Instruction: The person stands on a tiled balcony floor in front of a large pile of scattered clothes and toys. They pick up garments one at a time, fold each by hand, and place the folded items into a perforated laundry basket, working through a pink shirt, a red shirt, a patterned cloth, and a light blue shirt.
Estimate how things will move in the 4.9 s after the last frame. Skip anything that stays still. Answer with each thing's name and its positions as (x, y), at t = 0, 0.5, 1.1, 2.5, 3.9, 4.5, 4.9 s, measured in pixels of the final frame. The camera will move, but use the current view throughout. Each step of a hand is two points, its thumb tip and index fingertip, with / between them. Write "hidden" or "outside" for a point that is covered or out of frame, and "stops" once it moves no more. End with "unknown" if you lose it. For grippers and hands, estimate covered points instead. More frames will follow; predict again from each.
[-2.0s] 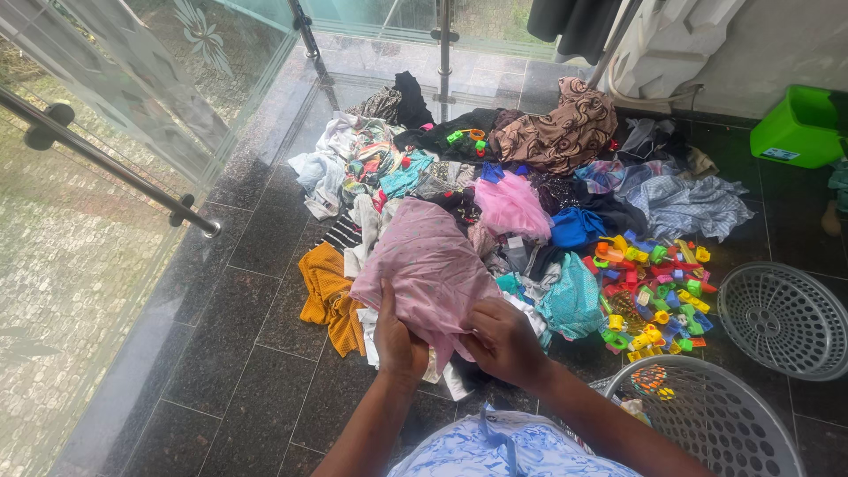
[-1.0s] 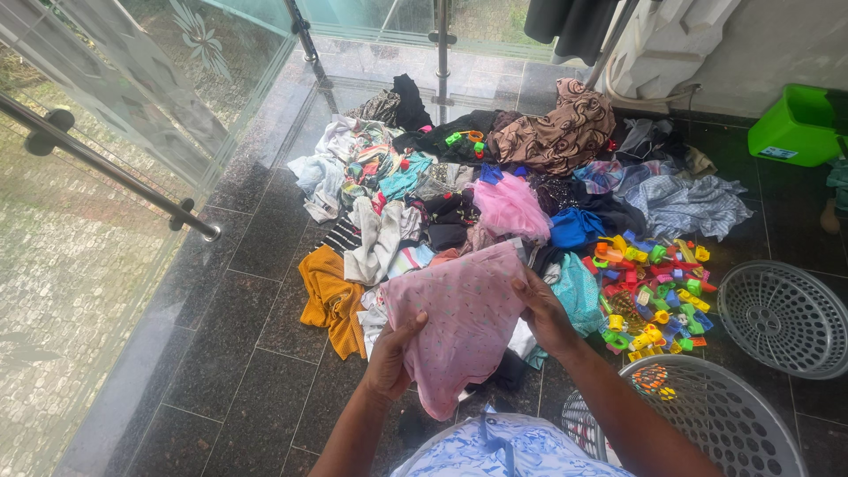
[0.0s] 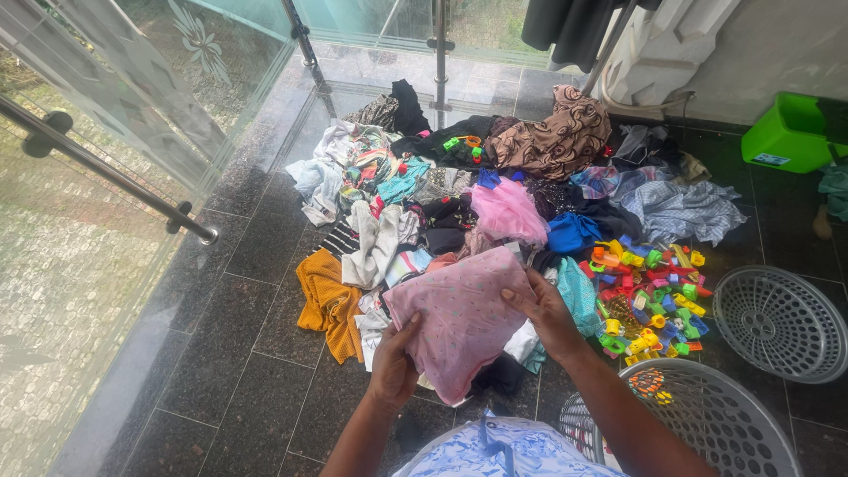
pink dotted shirt: (458, 319) (467, 322) (463, 315) (444, 320) (436, 354) (440, 340) (450, 347)
left hand: (416, 314)/(426, 301) (415, 318)/(388, 285) (431, 337)/(412, 283) (434, 316)/(441, 295) (424, 298)/(453, 274) (424, 299)/(461, 274) (417, 292)/(462, 288)
right hand: (510, 295)/(506, 269) (526, 290)/(530, 263) (505, 333)/(505, 276) (467, 379)/(468, 342) (457, 335)/(450, 317) (455, 323)/(466, 299) (459, 319)/(463, 321)

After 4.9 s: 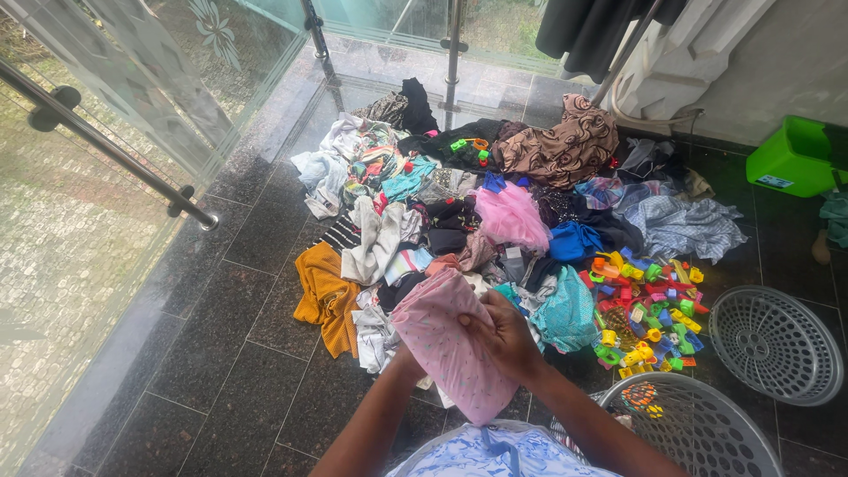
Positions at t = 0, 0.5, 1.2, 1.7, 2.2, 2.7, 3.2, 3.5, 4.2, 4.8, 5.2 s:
pink dotted shirt: (450, 344) (450, 359) (420, 336) (419, 355) (481, 387) (520, 425) (502, 471) outside outside outside outside
left hand: (420, 288)/(464, 287) (439, 326)/(438, 324) (377, 309)/(390, 309) (378, 319)/(392, 320) (427, 346)/(438, 345) (455, 389)/(471, 391) (430, 420)/(452, 418) (418, 471)/outside outside outside outside
right hand: (461, 318)/(464, 320) (442, 351)/(457, 331) (460, 285)/(453, 295) (463, 356)/(452, 320) (563, 332)/(530, 341) (588, 399)/(558, 383) (547, 453)/(555, 436) outside outside outside outside

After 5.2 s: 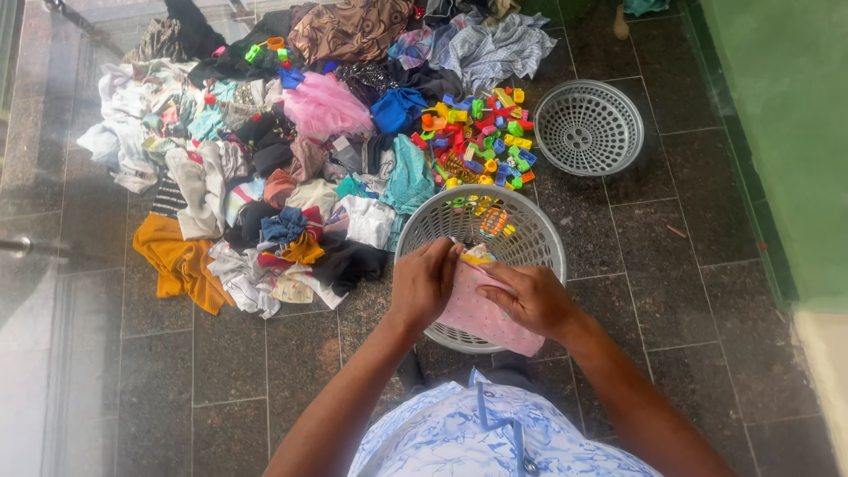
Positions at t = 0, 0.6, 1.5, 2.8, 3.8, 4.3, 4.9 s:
pink dotted shirt: (482, 307) (531, 256) (484, 262) (462, 258) stops
left hand: (456, 247)/(449, 255) (461, 295)/(443, 282) (479, 319)/(472, 311) (470, 307)/(464, 300) (363, 333)/(354, 322) (217, 360)/(216, 351) (225, 261)/(224, 259)
right hand: (481, 294)/(481, 268) (537, 248)/(535, 250) (497, 270)/(495, 264) (493, 292)/(487, 279) (446, 287)/(437, 279) (322, 284)/(319, 280) (311, 236)/(311, 231)

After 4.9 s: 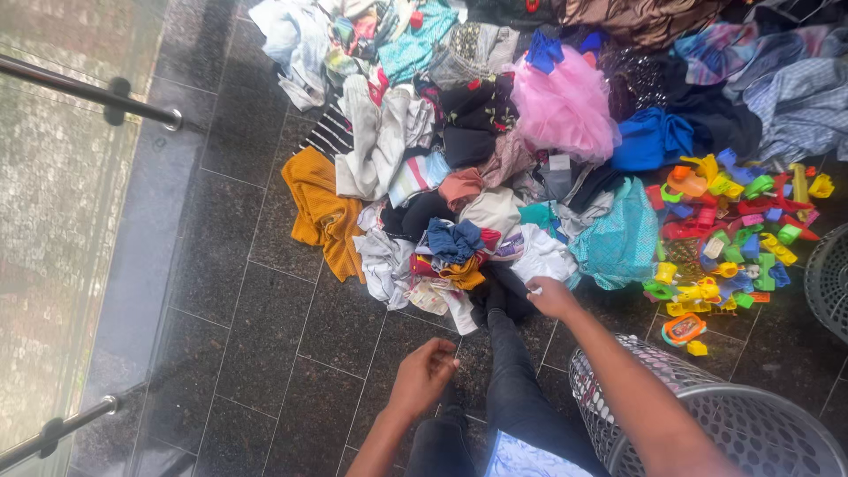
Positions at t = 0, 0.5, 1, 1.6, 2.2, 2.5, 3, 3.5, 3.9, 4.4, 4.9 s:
red shirt with white spirals: (489, 240) (489, 240) (484, 190) (387, 397) (414, 471) outside outside outside outside outside outside
left hand: (457, 363)/(452, 348) (458, 279)/(455, 270) (451, 318)/(450, 312) (362, 372)/(391, 327) (355, 402)/(361, 391) (274, 397)/(275, 386) outside outside outside outside (92, 459)/(86, 449)
right hand: (526, 296)/(524, 284) (504, 249)/(494, 245) (489, 211)/(487, 208) (465, 362)/(458, 353) (505, 450)/(485, 417) outside outside outside outside outside outside

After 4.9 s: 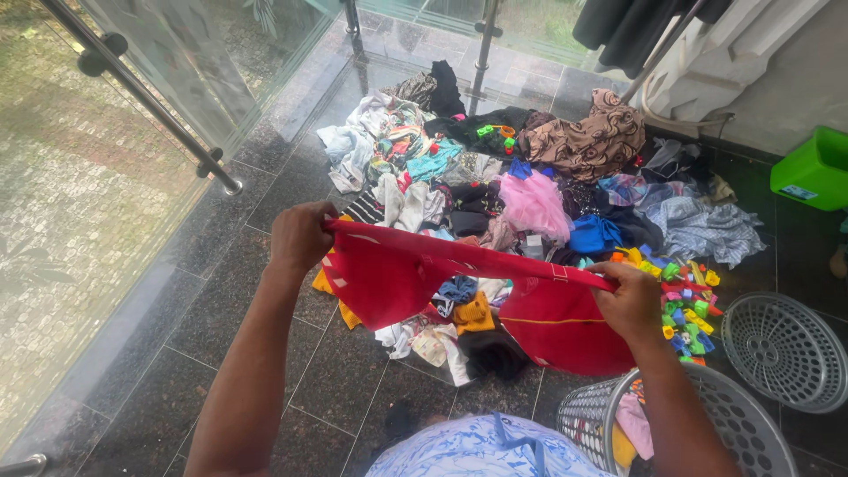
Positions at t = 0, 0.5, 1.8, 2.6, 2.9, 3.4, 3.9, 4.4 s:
red shirt with white spirals: (464, 272) (401, 253) (469, 351) (456, 340) (481, 354) (484, 326) (508, 275) (491, 298)
left hand: (330, 226)/(334, 217) (294, 218)/(287, 210) (459, 330)/(461, 314) (428, 362)/(430, 345) (374, 393)/(381, 369) (354, 279)/(363, 278) (342, 257)/(348, 251) (337, 226)/(346, 228)
right hand: (589, 279)/(591, 268) (592, 290)/(593, 274) (583, 352)/(548, 325) (604, 305)/(587, 297) (663, 291)/(650, 283) (634, 293)/(617, 287) (684, 271)/(664, 263) (660, 285)/(653, 275)

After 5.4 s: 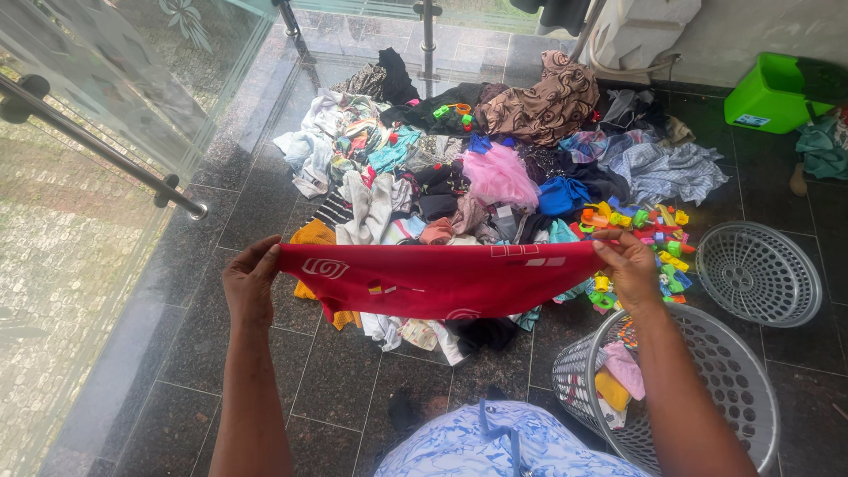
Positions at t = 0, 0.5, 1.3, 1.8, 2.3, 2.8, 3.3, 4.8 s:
red shirt with white spirals: (437, 278) (439, 271) (419, 345) (457, 322) (511, 304) (509, 331) (489, 312) (470, 323)
left hand: (277, 249)/(273, 238) (282, 260)/(280, 244) (455, 302)/(444, 261) (442, 342)/(424, 283) (439, 324)/(436, 310) (446, 342)/(448, 331) (388, 306)/(394, 293) (446, 296)/(448, 294)
right hand: (594, 243)/(592, 230) (597, 255)/(595, 237) (447, 287)/(441, 276) (455, 299)/(453, 287) (547, 273)/(533, 261) (548, 309)/(535, 305) (578, 300)/(569, 281) (507, 291)/(506, 280)

